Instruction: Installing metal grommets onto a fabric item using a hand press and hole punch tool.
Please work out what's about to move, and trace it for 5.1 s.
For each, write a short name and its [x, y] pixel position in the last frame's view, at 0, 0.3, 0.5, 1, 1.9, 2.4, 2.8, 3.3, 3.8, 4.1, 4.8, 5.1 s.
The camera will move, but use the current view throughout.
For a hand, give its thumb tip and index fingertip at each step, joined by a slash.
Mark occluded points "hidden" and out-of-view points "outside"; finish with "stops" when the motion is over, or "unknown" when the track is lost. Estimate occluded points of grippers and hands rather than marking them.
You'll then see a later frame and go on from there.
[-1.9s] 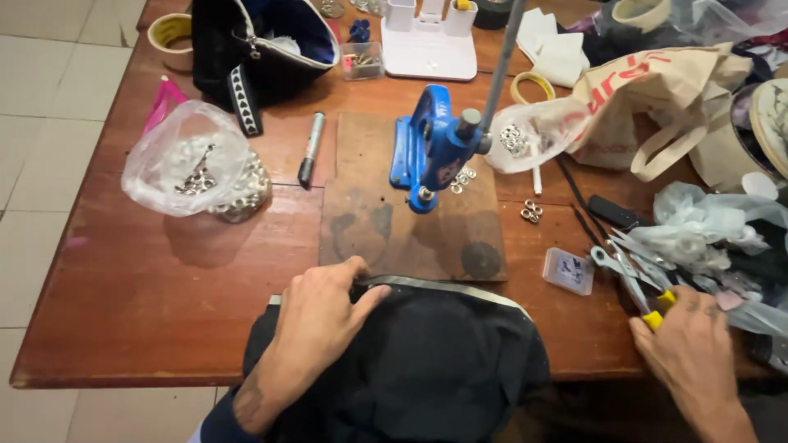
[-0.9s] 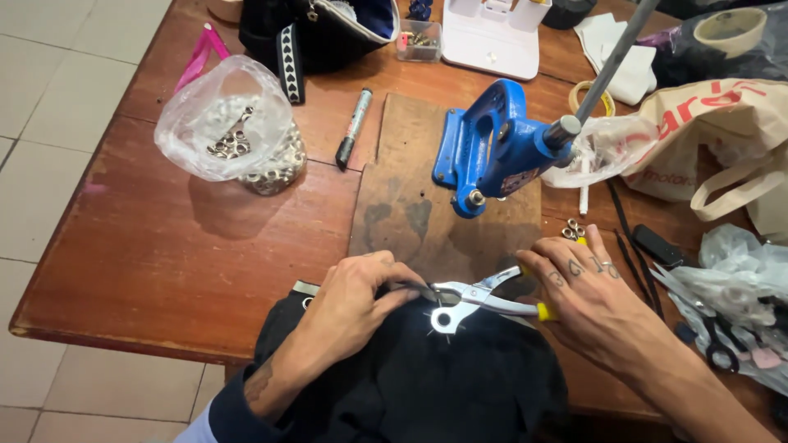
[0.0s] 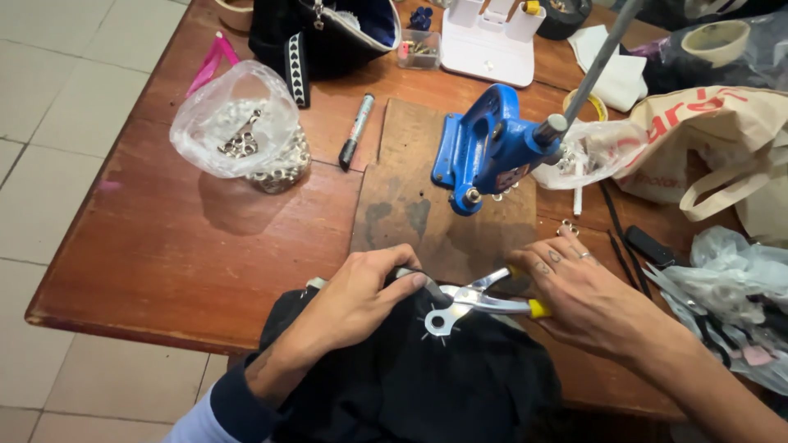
black garment with grommets and white trim: [412, 375] [418, 376] [414, 377] [406, 375] [408, 374] [403, 372] [398, 375] [393, 379] [385, 378] [372, 376] [379, 211] [356, 248]
yellow-handled rotary hole punch pliers: [475, 299] [485, 302] [475, 302] [469, 305] [484, 315] [472, 317] [474, 322] [478, 330] [491, 335] [501, 342] [493, 382] [583, 290]
left hand: [418, 281]/[414, 285] [412, 288]/[412, 285] [411, 290]/[414, 284] [411, 289]/[416, 291] [429, 302]/[427, 299] [430, 298]/[427, 304] [432, 302]/[428, 306] [427, 308]/[429, 308] [307, 375]/[222, 348] [250, 382]/[245, 367] [513, 13]/[519, 11] [344, 168]/[328, 119]
right hand: [533, 307]/[514, 258] [539, 312]/[518, 266] [525, 317]/[513, 262] [518, 318]/[507, 265] [540, 314]/[524, 279] [527, 329]/[508, 282] [537, 337]/[508, 289] [533, 355]/[513, 304] [517, 359]/[517, 336] [528, 374]/[520, 352] [532, 382]/[516, 353] [545, 343]/[538, 309]

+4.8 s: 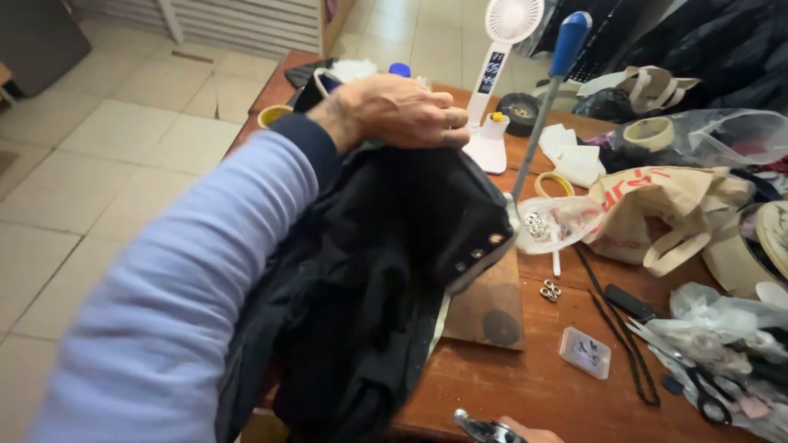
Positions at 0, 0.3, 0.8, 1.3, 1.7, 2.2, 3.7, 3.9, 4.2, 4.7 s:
black garment with grommets and white trim: [369, 277] [349, 303] [314, 300] [231, 214] [304, 284] [289, 301] [291, 321] [292, 324] [289, 326] [286, 327]
yellow-handled rotary hole punch pliers: [486, 431] [542, 329] [524, 156] [547, 198] [558, 383] [558, 400] hidden outside outside outside
left hand: [450, 132]/[455, 130] [338, 244]/[325, 211] [225, 365]/[217, 335] [101, 123]/[114, 112] [179, 271]/[166, 252] [369, 418]/[376, 401] outside outside outside outside
right hand: [523, 428]/[504, 401] [517, 379]/[511, 352] [488, 218]/[464, 170] [493, 261]/[492, 174] [544, 424]/[508, 381] outside/[521, 387] unknown

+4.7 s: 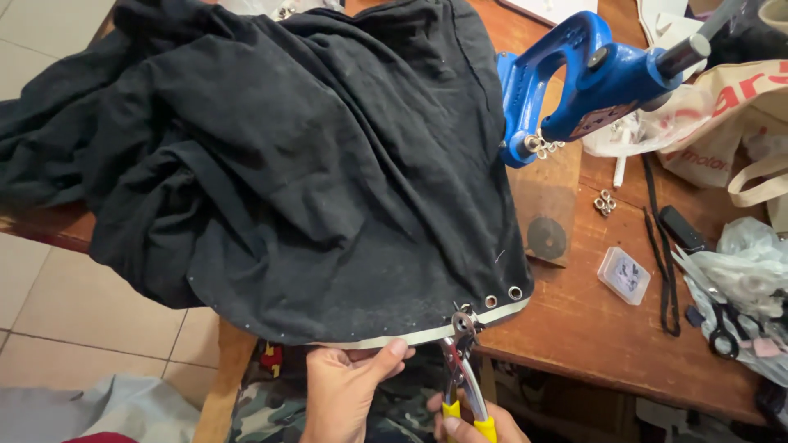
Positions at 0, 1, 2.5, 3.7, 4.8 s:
yellow-handled rotary hole punch pliers: [463, 375] [459, 371] [460, 376] [485, 377] [457, 372]
left hand: [397, 349]/[396, 337] [395, 347]/[393, 335] [389, 338]/[393, 331] [391, 342]/[397, 337] [379, 338]/[384, 331]
right hand: [451, 426]/[434, 408] [438, 414]/[450, 437] [444, 436]/[439, 417] [466, 418]/[451, 408] [445, 423]/[439, 420]

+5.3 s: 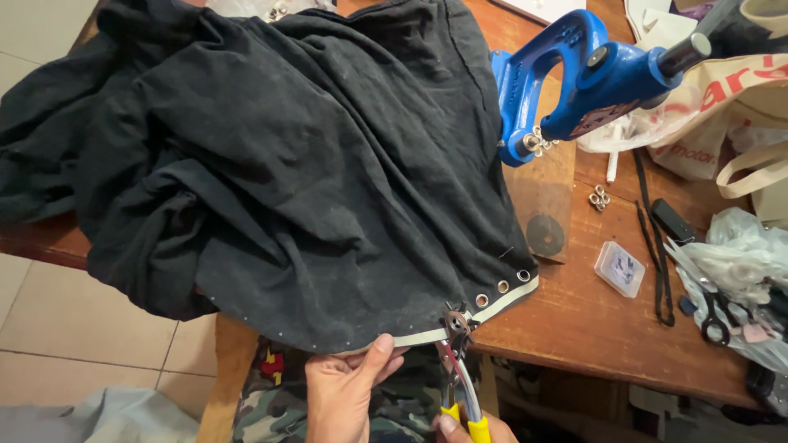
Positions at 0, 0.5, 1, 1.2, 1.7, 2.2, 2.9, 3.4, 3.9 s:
right hand: [449, 425]/[439, 428] [437, 431]/[449, 441] [439, 430]/[440, 434] [442, 430]/[439, 424] [440, 428]/[438, 374] [434, 420]/[422, 414] [440, 418]/[431, 418] [423, 422]/[429, 427] [422, 420]/[421, 421]

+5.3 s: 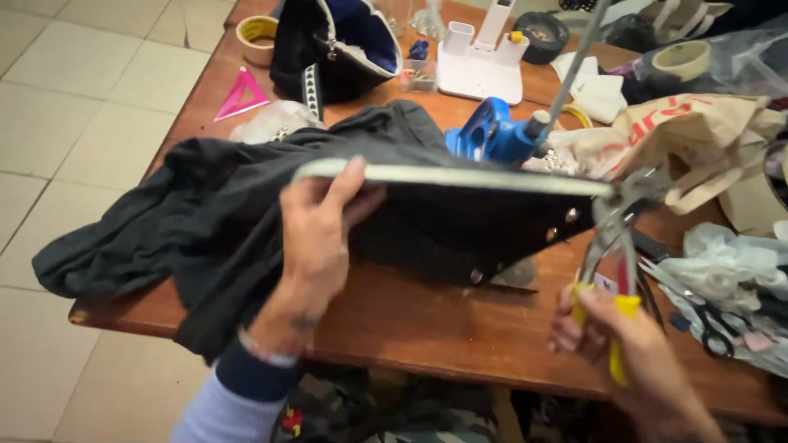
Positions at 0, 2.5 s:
black garment with grommets and white trim: [326, 215] [338, 238]
yellow-handled rotary hole punch pliers: [612, 258] [469, 411]
left hand: [353, 170]/[367, 170] [420, 347]/[420, 349]
right hand: [585, 297]/[562, 308] outside/[456, 440]

